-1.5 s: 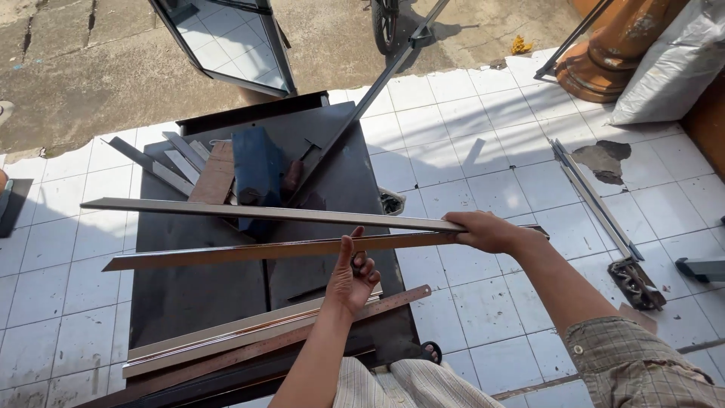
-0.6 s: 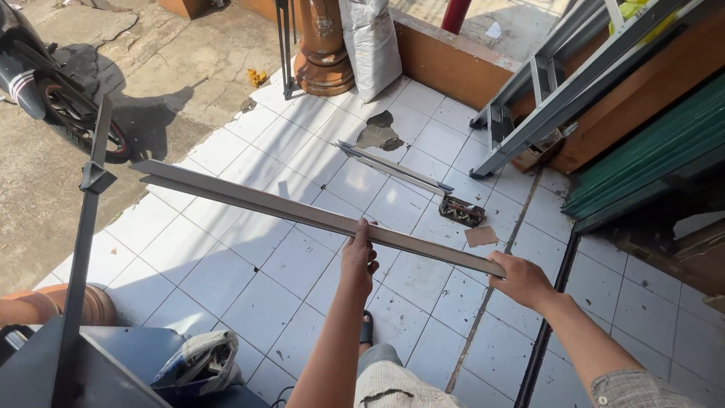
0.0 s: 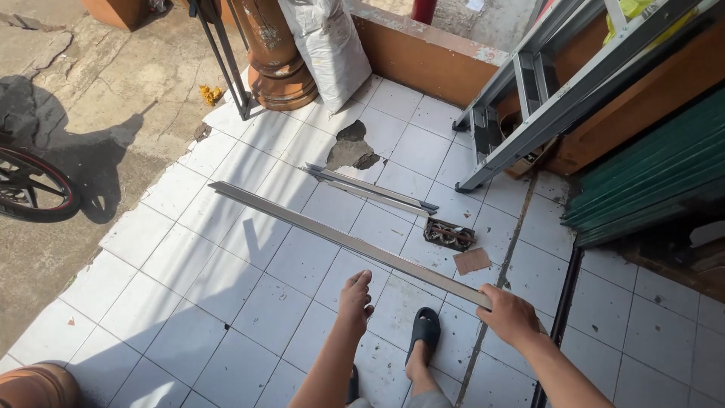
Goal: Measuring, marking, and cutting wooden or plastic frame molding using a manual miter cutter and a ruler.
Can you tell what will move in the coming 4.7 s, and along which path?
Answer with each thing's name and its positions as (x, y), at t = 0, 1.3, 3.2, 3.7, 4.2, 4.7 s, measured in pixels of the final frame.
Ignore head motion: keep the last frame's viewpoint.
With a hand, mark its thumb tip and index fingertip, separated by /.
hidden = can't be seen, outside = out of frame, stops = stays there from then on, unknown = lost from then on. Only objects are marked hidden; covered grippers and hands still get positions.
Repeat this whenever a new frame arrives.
pair of long mitered beige molding strips: (368, 252) (348, 225) (344, 258) stops
left hand: (368, 269)/(368, 271) (389, 245)/(384, 246) outside outside outside outside
right hand: (479, 304)/(480, 298) (407, 248)/(409, 242) outside outside outside outside

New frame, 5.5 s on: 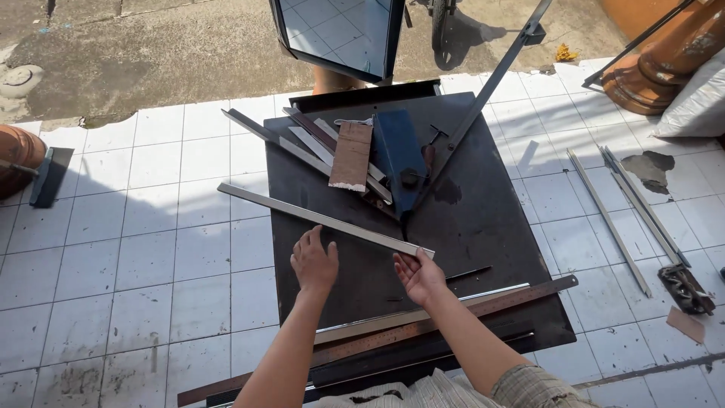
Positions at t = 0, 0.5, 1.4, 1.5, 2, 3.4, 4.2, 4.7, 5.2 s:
beige molding strip with black underside: (326, 221) (316, 207) (326, 180) (326, 180) (325, 159) (328, 181) (329, 179) (331, 186) (336, 182)
small molding offcut: hidden hidden hidden hidden hidden hidden hidden (421, 237) (569, 206)
left hand: (333, 248)/(322, 229) (394, 247)/(365, 230) (383, 228)/(366, 204) (379, 230)/(366, 203) (376, 209)/(364, 181) (395, 225)/(369, 204) (395, 220)/(369, 200) (398, 233)/(377, 218) (515, 251)/(510, 227)
right hand: (421, 250)/(409, 256) (447, 243)/(452, 236) (442, 239)/(459, 214) (442, 239)/(459, 214) (436, 215)/(453, 191) (442, 241)/(460, 216) (441, 236)/(459, 211) (425, 243)/(427, 236) (567, 210)/(564, 212)

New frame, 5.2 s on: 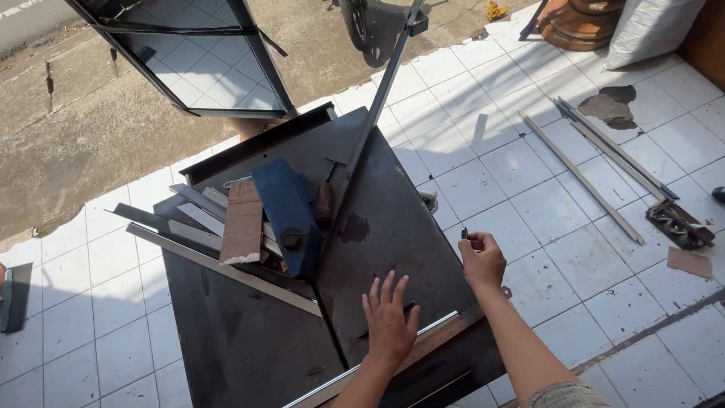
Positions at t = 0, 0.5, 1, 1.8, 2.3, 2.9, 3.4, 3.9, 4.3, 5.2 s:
beige molding strip with black underside: (224, 270) (224, 270) (226, 273) (162, 224) (366, 243) (276, 359) (297, 358) (264, 360) (255, 371) (276, 358)
long steel ruler: (357, 391) (357, 391) (357, 391) (357, 391) (357, 391) (357, 391) (347, 372) (395, 309) (434, 272) (339, 321)
small molding offcut: (466, 235) (441, 189) hidden hidden hidden hidden hidden hidden hidden hidden
left hand: (416, 306)/(406, 278) (428, 266)/(427, 273) (274, 342)/(304, 349) (189, 353)/(222, 337) (247, 401)/outside outside outside outside outside outside
right hand: (462, 242)/(464, 240) (446, 183)/(446, 190) (306, 327)/(306, 312) (214, 358)/(217, 365) (312, 316)/(292, 309) outside (352, 403)/(335, 394) (396, 339)/(390, 340) (456, 279)/(457, 287) (381, 327)/(375, 316)

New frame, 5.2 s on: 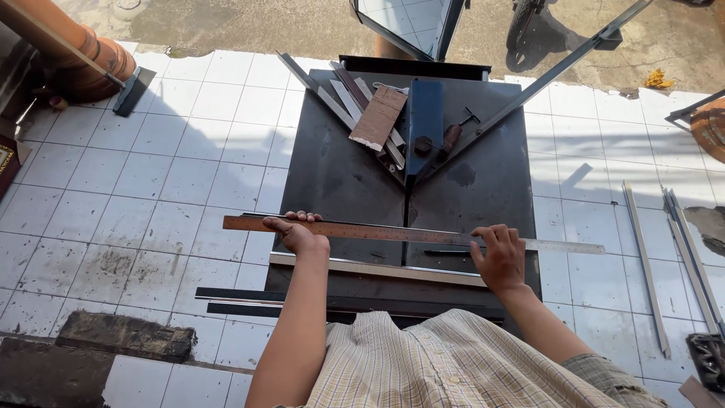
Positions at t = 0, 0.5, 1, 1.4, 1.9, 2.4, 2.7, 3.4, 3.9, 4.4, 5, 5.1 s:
beige molding strip with black underside: (365, 227) (377, 221) (357, 218) (357, 224) (359, 229) (355, 226) (356, 224) (362, 218) (365, 221) (365, 219) (321, 210) (317, 211)
long steel ruler: (413, 236) (415, 229) (403, 237) (413, 246) (409, 254) (405, 251) (405, 249) (410, 248) (410, 250) (410, 249) (397, 227) (406, 225)
black pen: (450, 252) (439, 266) (452, 231) (465, 231) (472, 237) (472, 242) (475, 240) (486, 239) (487, 240) (488, 239) (457, 222) (460, 221)
left hand: (266, 217)/(294, 217) (270, 211)/(301, 209) (263, 207)/(298, 199) (253, 222)/(286, 213) (258, 228)/(298, 220) (265, 222)/(297, 212) (265, 220)/(299, 212) (270, 214)/(306, 208) (269, 214)/(309, 211) (268, 212)/(310, 211) (205, 204)/(236, 199) (196, 206)/(225, 201)
right hand: (470, 248)/(471, 236) (442, 269)/(445, 258) (433, 250)/(441, 245) (439, 239)/(449, 249) (448, 243)/(458, 255) (449, 245)/(455, 258) (450, 244)/(456, 255) (459, 243)/(462, 250) (461, 245)/(463, 251) (462, 243)/(466, 250) (436, 230)/(444, 236) (440, 231)/(447, 238)

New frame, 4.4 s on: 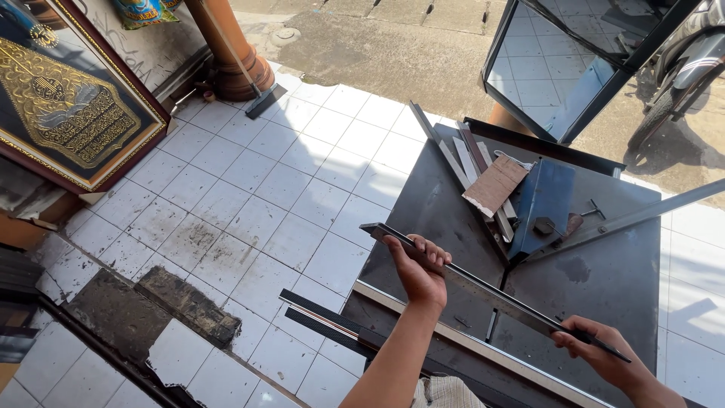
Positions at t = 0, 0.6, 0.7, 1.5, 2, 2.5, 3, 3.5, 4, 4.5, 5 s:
beige molding strip with black underside: (464, 275) (429, 254) (426, 254) (420, 273) (420, 274) (418, 272) (418, 271) stops
long steel ruler: (544, 325) (524, 305) (525, 307) (489, 311) (496, 312) (492, 309) (491, 308) stops
black pen: (596, 342) (578, 314) (583, 314) (625, 293) (623, 283) (611, 280) (613, 281) (610, 286) (614, 294) (620, 299) (621, 296)
left hand: (385, 240)/(424, 252) (330, 215)/(356, 219) (322, 214)/(346, 218) (309, 237)/(331, 237) (309, 241)/(331, 240) (307, 241)/(329, 238) (307, 238)/(327, 238) (303, 237)/(324, 238) (301, 235)/(322, 238) (302, 230)/(323, 234) (302, 228)/(324, 233)
right hand: (556, 335)/(558, 344) (543, 313)/(549, 321) (548, 316)/(553, 325) (591, 287)/(571, 285) (575, 295)/(573, 303) (564, 299)/(564, 305) (567, 303)/(566, 305) (566, 308)/(561, 302) (568, 309)/(564, 308) (574, 313)/(569, 309) (574, 312)/(570, 310)

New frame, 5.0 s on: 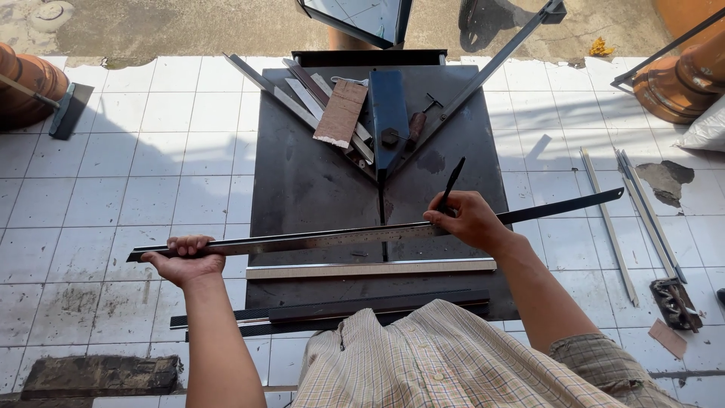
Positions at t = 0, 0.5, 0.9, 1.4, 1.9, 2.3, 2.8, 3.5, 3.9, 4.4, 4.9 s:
beige molding strip with black underside: (294, 235) (294, 234) (289, 235) (283, 249) (295, 264) (292, 246) (224, 272) (298, 100) (489, 142) (453, 142) (442, 141)
long steel ruler: (383, 233) (381, 233) (380, 231) (372, 250) (362, 272) (375, 271) stops
black pen: (450, 186) (450, 186) (472, 181) (428, 233) (417, 249) (426, 259) (396, 272) (396, 289) stops
left hand: (145, 256)/(173, 249) (143, 255)/(171, 247) (136, 256)/(167, 251) (144, 261)/(177, 258) (172, 272)/(171, 302) (243, 234)/(264, 235) (195, 275)/(213, 267) (304, 140)/(325, 128) (384, 225)/(384, 210) (398, 215)/(395, 211) (374, 209)/(370, 204)
right hand: (428, 213)/(425, 213) (427, 213)/(425, 213) (440, 193)/(431, 197) (405, 236)/(410, 241) (398, 258)/(403, 258) (392, 267)/(400, 265) (415, 277)/(413, 272) (361, 208)/(354, 200) (459, 171)/(448, 162) (435, 159)/(440, 160) (427, 162)/(446, 151)

